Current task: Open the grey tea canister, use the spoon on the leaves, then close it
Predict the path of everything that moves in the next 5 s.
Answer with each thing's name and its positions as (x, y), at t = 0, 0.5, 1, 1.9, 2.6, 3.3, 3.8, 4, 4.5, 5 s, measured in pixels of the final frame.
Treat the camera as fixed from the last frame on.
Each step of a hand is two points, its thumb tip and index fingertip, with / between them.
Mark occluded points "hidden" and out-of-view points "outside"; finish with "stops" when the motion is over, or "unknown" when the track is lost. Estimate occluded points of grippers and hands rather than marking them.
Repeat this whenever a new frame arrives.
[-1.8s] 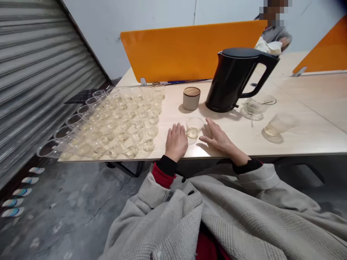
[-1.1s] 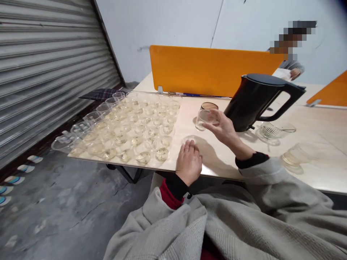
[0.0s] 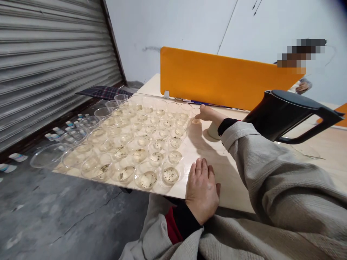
clear plastic cup: (327, 187) (327, 187) (327, 187) (327, 187) (332, 191) outside (229, 156) (228, 156) (231, 157) (231, 157)
left hand: (220, 183)/(211, 165) (220, 184)/(212, 166) (220, 184)/(212, 166) (215, 181)/(210, 165) (214, 178)/(208, 165) (214, 180)/(209, 165) stops

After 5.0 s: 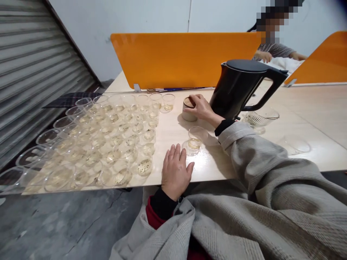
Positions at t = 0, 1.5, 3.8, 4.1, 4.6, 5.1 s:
grey tea canister: (189, 111) (199, 159) stops
round wooden lid: (190, 102) (206, 156) (232, 150) stops
long gold spoon: (266, 118) (266, 118) (267, 116) (267, 112) (271, 109) (297, 113)
left hand: (191, 162)/(185, 150) (210, 171)/(197, 145) stops
right hand: (183, 107)/(186, 99) (196, 165)/(198, 143) (283, 105)/(282, 110) (283, 104)/(282, 106) (298, 110)/(292, 107) (332, 116)/(335, 116)

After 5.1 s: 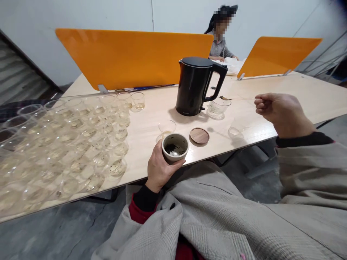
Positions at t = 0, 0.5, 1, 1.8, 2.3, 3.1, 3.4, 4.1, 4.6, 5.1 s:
grey tea canister: (175, 149) (175, 149) (176, 149) (175, 149) (174, 149) (176, 150) (176, 150) (177, 155) (175, 156) (181, 155)
round wooden lid: (199, 136) (199, 136) (199, 136) (199, 136) (199, 136) (199, 136) (200, 136) (178, 150) (176, 151) (185, 149)
long gold spoon: (239, 99) (185, 141) (187, 137) (182, 118) (234, 96) (221, 106) stops
left hand: (183, 159)/(165, 137) (185, 160)/(164, 139) (184, 160)/(165, 139) (185, 160)/(164, 139) (184, 159)/(164, 139) (185, 160)/(164, 139) (187, 162)/(166, 140) (191, 163)/(170, 142) (191, 161)/(171, 142) (190, 167)/(174, 142)
right hand: (258, 99)/(259, 97) (195, 129)/(198, 133) (199, 122)/(201, 127) (200, 117)/(194, 119) (244, 94)/(239, 95) (198, 139)/(197, 126) (196, 141)/(196, 128) (177, 168)/(167, 143) (177, 161)/(164, 143) (182, 162)/(175, 138)

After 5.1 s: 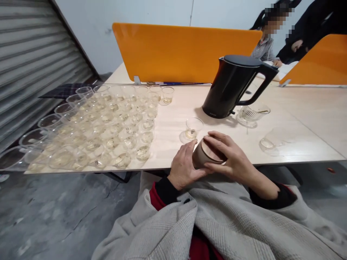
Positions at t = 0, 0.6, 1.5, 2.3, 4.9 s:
grey tea canister: (204, 155) (200, 98) (190, 103) stops
round wooden lid: (213, 149) (205, 89) (191, 94) stops
left hand: (212, 169)/(199, 141) (188, 152)/(188, 142) (190, 152)/(189, 144) (189, 153)/(189, 144) (187, 144)/(185, 132)
right hand: (206, 162)/(204, 137) (198, 98)/(201, 80) (188, 104)/(185, 91) (188, 105)/(188, 89) unknown

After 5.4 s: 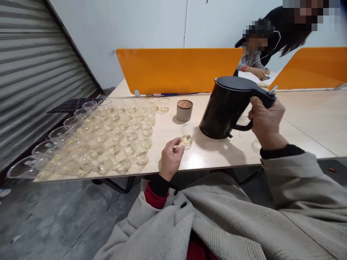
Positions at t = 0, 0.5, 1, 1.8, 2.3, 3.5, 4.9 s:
black electric kettle: (226, 108) (246, 132) (242, 140) (238, 138) (237, 137) (238, 137) hidden
left hand: (182, 146)/(181, 139) (231, 159)/(216, 135) (241, 162)/(225, 148) (230, 154)/(222, 144) (228, 153)/(221, 144) (230, 152)/(222, 143) (188, 153)/(187, 146)
right hand: (250, 98)/(256, 100) (284, 115)/(300, 124) (267, 107)/(281, 112) (240, 104)/(246, 105) (235, 104)/(242, 104) (242, 103)/(246, 104) unknown

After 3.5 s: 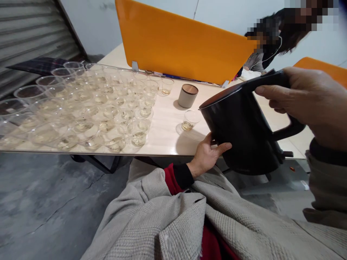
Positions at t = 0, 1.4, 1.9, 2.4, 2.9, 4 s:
black electric kettle: (241, 129) hidden hidden hidden (228, 85) (228, 85)
left hand: (234, 142)/(224, 134) (188, 140)/(187, 132) (189, 139)/(188, 133) (188, 138)/(187, 132) (180, 130)/(177, 120) (178, 129)/(179, 118)

